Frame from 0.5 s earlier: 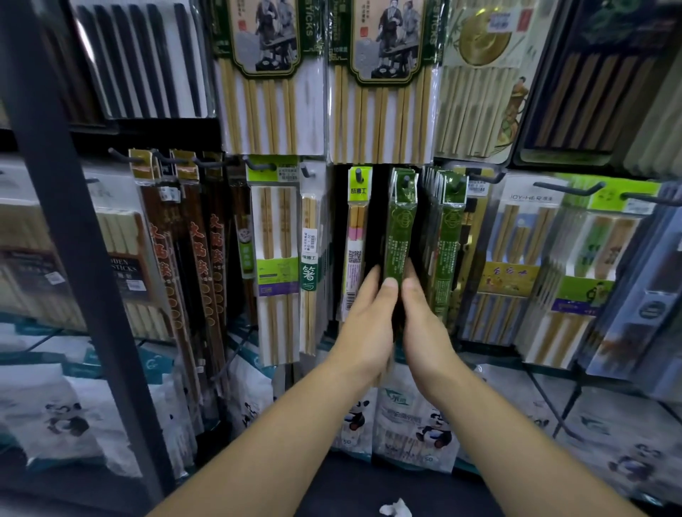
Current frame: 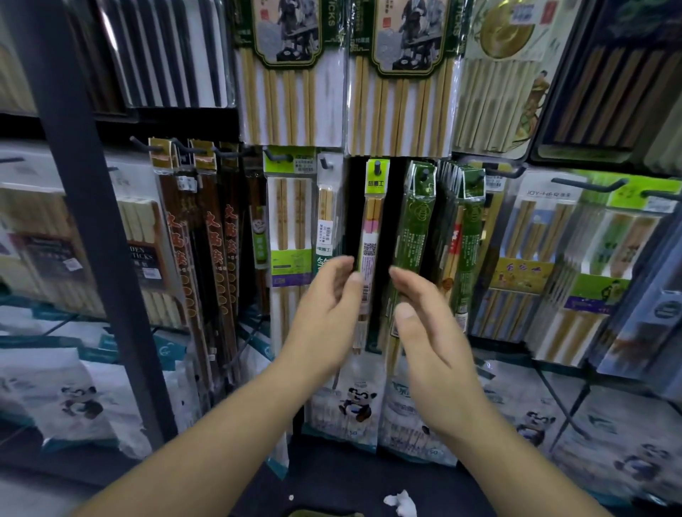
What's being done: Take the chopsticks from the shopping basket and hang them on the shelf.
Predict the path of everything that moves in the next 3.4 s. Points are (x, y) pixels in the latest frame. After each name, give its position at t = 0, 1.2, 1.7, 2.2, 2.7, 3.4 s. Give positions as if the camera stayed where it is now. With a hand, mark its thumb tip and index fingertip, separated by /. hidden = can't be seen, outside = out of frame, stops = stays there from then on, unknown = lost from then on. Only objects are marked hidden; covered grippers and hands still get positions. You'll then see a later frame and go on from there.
left hand: (356, 275)/(356, 257) (360, 289)/(350, 253) (462, 298)/(431, 269) (445, 310)/(427, 280) (316, 258)/(310, 243) (319, 253)/(322, 241)
right hand: (400, 304)/(391, 264) (387, 321)/(380, 284) (471, 293)/(462, 272) (468, 302)/(461, 278) (352, 302)/(350, 269) (332, 255)/(340, 240)

